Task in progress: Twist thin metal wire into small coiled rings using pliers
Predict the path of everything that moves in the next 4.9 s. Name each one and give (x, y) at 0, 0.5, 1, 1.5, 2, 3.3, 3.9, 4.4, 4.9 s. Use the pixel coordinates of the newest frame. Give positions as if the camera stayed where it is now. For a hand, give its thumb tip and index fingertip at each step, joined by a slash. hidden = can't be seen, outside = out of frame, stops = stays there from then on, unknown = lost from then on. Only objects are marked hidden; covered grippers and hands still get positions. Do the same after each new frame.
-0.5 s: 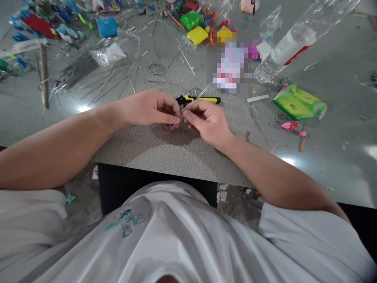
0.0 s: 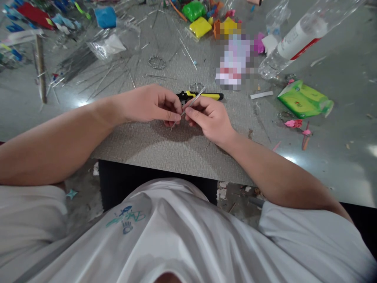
thin metal wire strands: (190, 105) (189, 104) (189, 103) (190, 103) (194, 99) (197, 99) (197, 100) (205, 101) (200, 105)
left hand: (184, 123)/(179, 121) (179, 121)/(180, 123) (180, 122)/(179, 122) (182, 124)/(177, 122) (182, 120)/(178, 120) (179, 119)/(180, 121) (185, 120)/(179, 121) (178, 117)/(179, 118) (178, 119)/(175, 119)

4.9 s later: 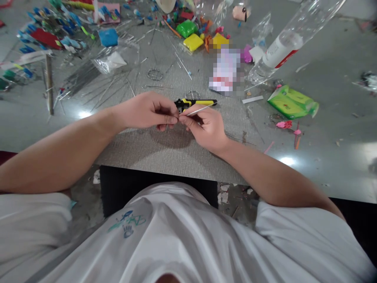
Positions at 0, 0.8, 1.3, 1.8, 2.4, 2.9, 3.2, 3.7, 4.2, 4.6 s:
yellow and black pliers: (191, 103) (190, 119) (217, 118) (217, 113) (213, 115) (213, 115) (213, 115) (213, 115) (219, 113) (211, 115)
thin metal wire strands: (196, 112) (166, 42) (169, 9) (169, 47) outside (137, 11) (132, 12) (167, 35) (165, 37) (171, 25)
left hand: (175, 125)/(173, 125) (168, 75)/(159, 78) (164, 73)/(155, 78) (169, 81)/(161, 82) (161, 74)/(154, 75) (146, 48)/(140, 57) (142, 46)/(138, 52) (163, 78)/(155, 77) (166, 78)/(158, 78) (168, 86)/(162, 86)
right hand: (174, 118)/(178, 122) (201, 126)/(191, 124) (230, 119)/(219, 119) (222, 113)/(217, 108) (135, 46)/(161, 56) (163, 68)/(172, 66) (158, 99)/(156, 96) (198, 91)/(198, 90) (224, 112)/(229, 111) (165, 71)/(176, 79)

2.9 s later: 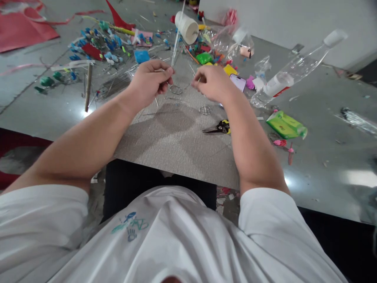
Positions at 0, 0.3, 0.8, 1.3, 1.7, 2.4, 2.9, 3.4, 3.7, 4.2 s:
thin metal wire strands: (176, 46) (171, 45) (195, 64) (193, 65) (200, 58) (198, 81) (197, 84) (195, 87) (193, 84) hidden
left hand: (176, 70)/(169, 75) (172, 68)/(169, 72) (184, 93)/(179, 92) (187, 94)/(182, 93) (188, 99)/(184, 99) (190, 103)/(185, 100) (188, 104)/(183, 102) (188, 103)/(182, 101) (189, 98)/(181, 96) unknown
right hand: (185, 86)/(193, 85) (174, 108)/(173, 106) (211, 107)/(211, 106) (231, 126)/(235, 126) (189, 89)/(196, 95) (180, 92)/(192, 95) (180, 90)/(194, 93) (184, 88)/(193, 92) (181, 78)/(194, 94) (237, 135)/(237, 133)

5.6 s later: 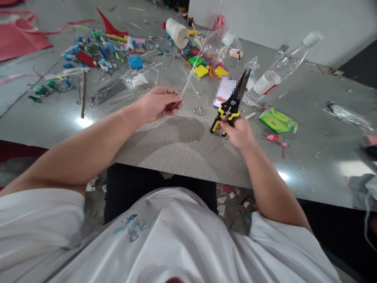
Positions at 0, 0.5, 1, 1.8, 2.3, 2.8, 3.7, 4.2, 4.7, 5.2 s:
yellow and black pliers: (232, 106) (223, 112) (222, 107) (202, 110) (214, 105) (207, 110) (202, 114) (202, 114) (202, 114) (207, 115)
thin metal wire strands: (195, 64) (199, 57) (196, 50) (203, 50) (193, 47) (195, 58) (210, 66) (209, 64) (198, 68) (196, 76)
left hand: (185, 99)/(177, 99) (185, 98)/(177, 99) (185, 94)/(176, 99) (185, 96)/(177, 99) (181, 92)/(174, 94) (183, 94)/(175, 97) (182, 101)/(176, 101) (181, 100)/(176, 100) (182, 99)/(178, 102) (182, 102)/(180, 102)
right hand: (216, 122)/(223, 122) (216, 123)/(226, 127) (209, 120)/(212, 127) (205, 123)/(205, 118) (213, 118)/(215, 116) (208, 123)/(211, 120) (203, 127)/(206, 124) (204, 127)/(206, 117) (205, 127)/(206, 111) (209, 126)/(205, 115)

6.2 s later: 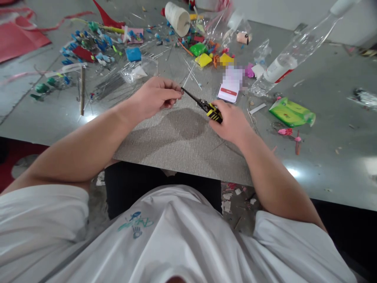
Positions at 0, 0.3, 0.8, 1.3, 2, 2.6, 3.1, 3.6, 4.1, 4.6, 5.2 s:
thin metal wire strands: (194, 66) (195, 67) (198, 64) (198, 66) (187, 80) (198, 65) (200, 61) (200, 66) (198, 64) (186, 90) (181, 96)
right hand: (209, 121)/(206, 107) (208, 121)/(206, 107) (202, 100)/(203, 99) (212, 95)/(209, 92) (187, 81)/(184, 80) (191, 67)/(190, 63) (202, 95)/(204, 93) (212, 124)/(210, 110) (212, 119)/(212, 112) (211, 115)/(212, 112) (205, 114)/(211, 115)

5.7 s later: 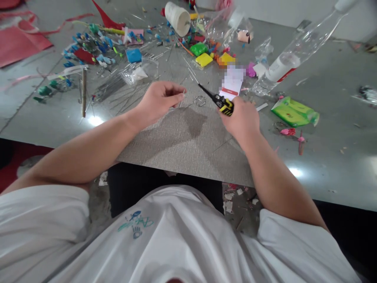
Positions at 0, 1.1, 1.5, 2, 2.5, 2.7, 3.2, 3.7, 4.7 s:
yellow and black pliers: (222, 103) (225, 112) (238, 123) stops
thin metal wire strands: (183, 97) (184, 97) (194, 109) (194, 113) (196, 115) stops
left hand: (183, 98)/(184, 94) (185, 97)/(185, 92) (196, 114)/(195, 103) (198, 117)/(198, 108) (199, 123)/(200, 114) (198, 123)/(198, 118) stops
right hand: (218, 112)/(227, 107) (223, 120)/(229, 114) (190, 126)/(190, 104) (190, 129)/(190, 108) (190, 129)/(190, 110) (190, 126)/(191, 109) (188, 129)/(188, 110) (198, 113)/(194, 110) (193, 115)/(196, 116)

